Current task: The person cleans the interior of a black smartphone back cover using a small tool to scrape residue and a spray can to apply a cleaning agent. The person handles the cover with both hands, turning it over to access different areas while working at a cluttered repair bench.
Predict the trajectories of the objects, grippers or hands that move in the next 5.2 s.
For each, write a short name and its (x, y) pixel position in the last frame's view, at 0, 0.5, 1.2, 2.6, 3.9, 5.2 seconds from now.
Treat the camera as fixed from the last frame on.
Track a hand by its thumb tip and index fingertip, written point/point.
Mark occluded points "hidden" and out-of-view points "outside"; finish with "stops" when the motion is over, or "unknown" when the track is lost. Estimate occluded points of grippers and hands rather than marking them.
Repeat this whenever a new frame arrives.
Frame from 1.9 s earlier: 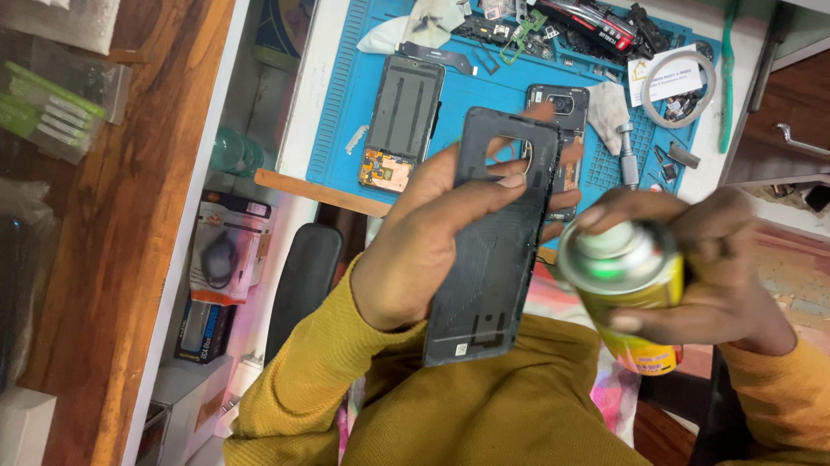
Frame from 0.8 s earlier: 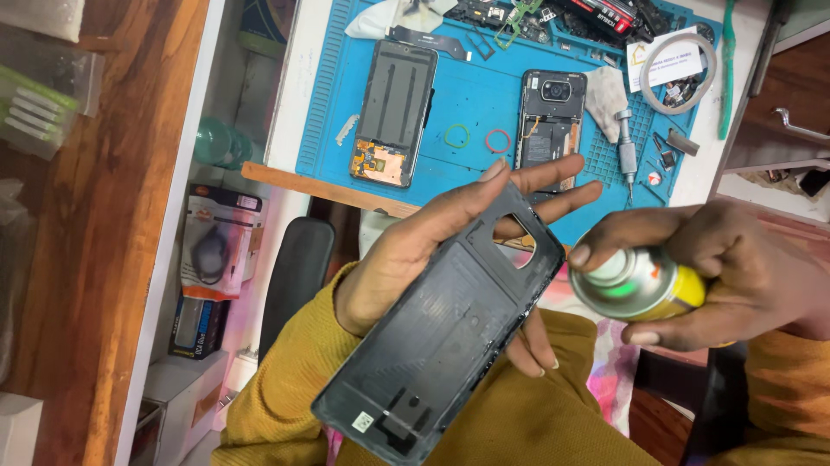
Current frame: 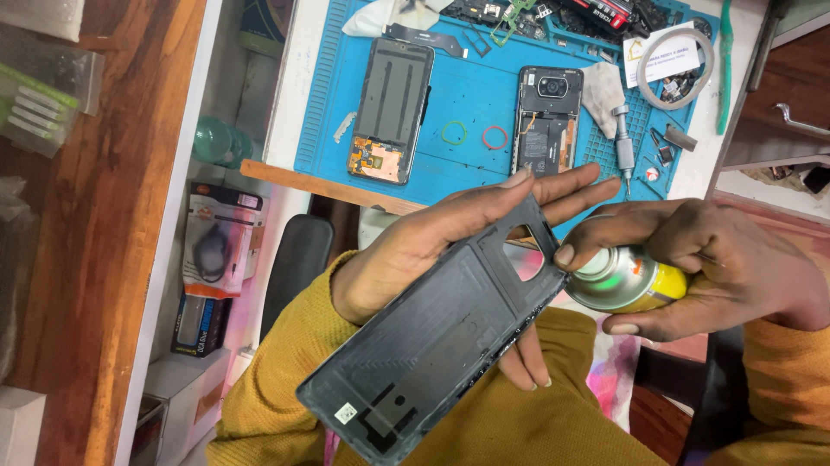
black smartphone back cover: (433, 334) (445, 332) (434, 334) (468, 196) (550, 118) (531, 191)
yellow spray can: (622, 280) (644, 266) (628, 289) (639, 305) (595, 294) (674, 259)
left hand: (502, 166)/(583, 182) (504, 194)/(584, 199) (497, 190)/(570, 201) (318, 151)/(415, 152) (499, 334)/(489, 303) (425, 279)/(411, 272)
right hand: (625, 324)/(662, 258) (651, 316)/(705, 242) (642, 344)/(679, 281) (639, 327)/(709, 242) (572, 323)/(634, 263) (666, 282)/(740, 206)

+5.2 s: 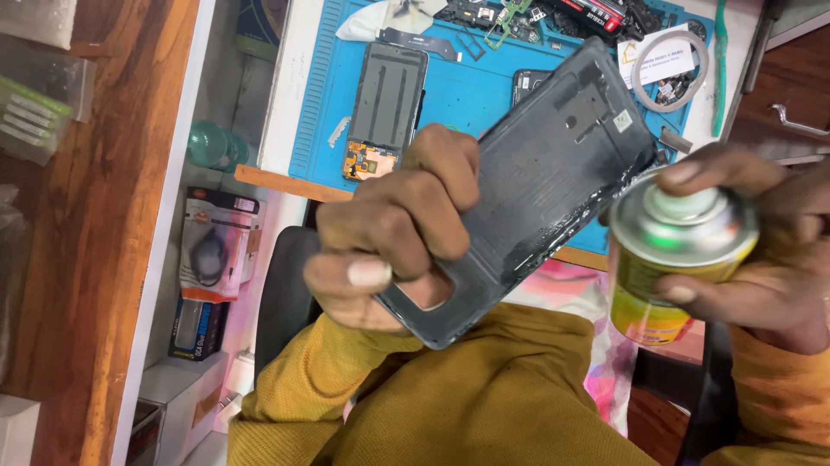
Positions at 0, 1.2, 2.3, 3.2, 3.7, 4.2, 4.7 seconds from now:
black smartphone back cover: (525, 188) (480, 262) (491, 273) (447, 206) (450, 202) (453, 192) (468, 184)
yellow spray can: (672, 256) (594, 297) (592, 261) outside hidden hidden hidden
left hand: (420, 277)/(407, 271) (428, 95)/(460, 180) (469, 111)/(491, 174) (409, 101)/(429, 134) (398, 97)/(476, 76) (384, 104)/(483, 79) (383, 109)/(493, 89)
right hand: (665, 279)/(738, 202) (590, 355)/(677, 314) (579, 294)/(628, 237) outside unknown

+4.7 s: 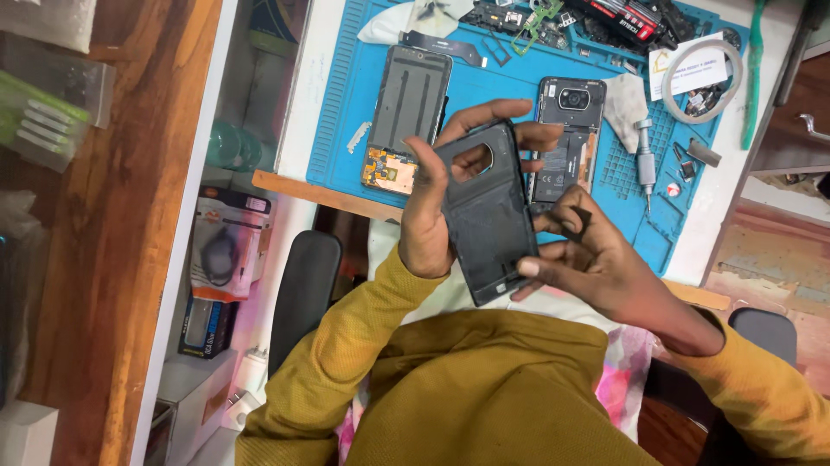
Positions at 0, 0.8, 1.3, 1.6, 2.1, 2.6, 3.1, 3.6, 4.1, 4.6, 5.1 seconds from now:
black smartphone back cover: (486, 214) (523, 199) (493, 195) stops
small scraping tool: hidden hidden (538, 181) (523, 183) (515, 188) (510, 207) (509, 202) (509, 200) (504, 220) (506, 206) (515, 196)
left hand: (405, 145)/(519, 120) (512, 209)/(552, 142) (490, 158)/(512, 118) (486, 160)/(511, 119) (483, 155)/(513, 118) (476, 153)/(511, 118) (475, 152)/(514, 121) (470, 151)/(509, 117) (474, 150)/(512, 119) (475, 152)/(515, 120) (479, 152)/(527, 143)
right hand: (537, 268)/(562, 235) (663, 148)/(666, 156) (556, 189)/(552, 172) (537, 190)/(536, 173) (527, 199)/(533, 180) (521, 216)/(523, 201) (520, 215)/(521, 198) (524, 209)/(529, 191) (512, 228)/(516, 214) (522, 215)/(524, 202) (525, 207)/(531, 193)

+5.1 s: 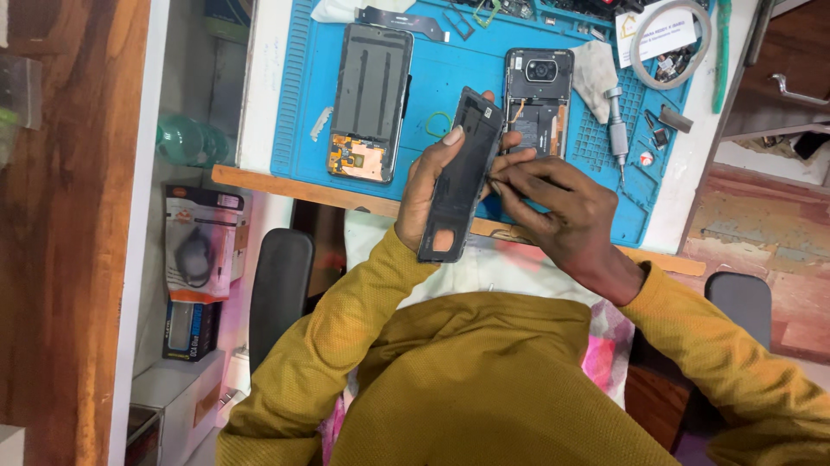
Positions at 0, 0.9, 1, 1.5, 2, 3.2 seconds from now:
small scraping tool: (489, 177) (482, 182) (482, 185) (487, 185) (480, 196) (483, 186)
left hand: (447, 132)/(499, 121) (442, 129)/(491, 103) (445, 130)/(494, 108) (448, 131)/(499, 117) (446, 129)/(500, 119) (447, 131)/(499, 124)
right hand: (501, 188)/(506, 174) (497, 197)/(499, 178) (496, 198)/(495, 181) (495, 194)/(499, 184) (491, 206)/(490, 188) (498, 200)/(497, 186)

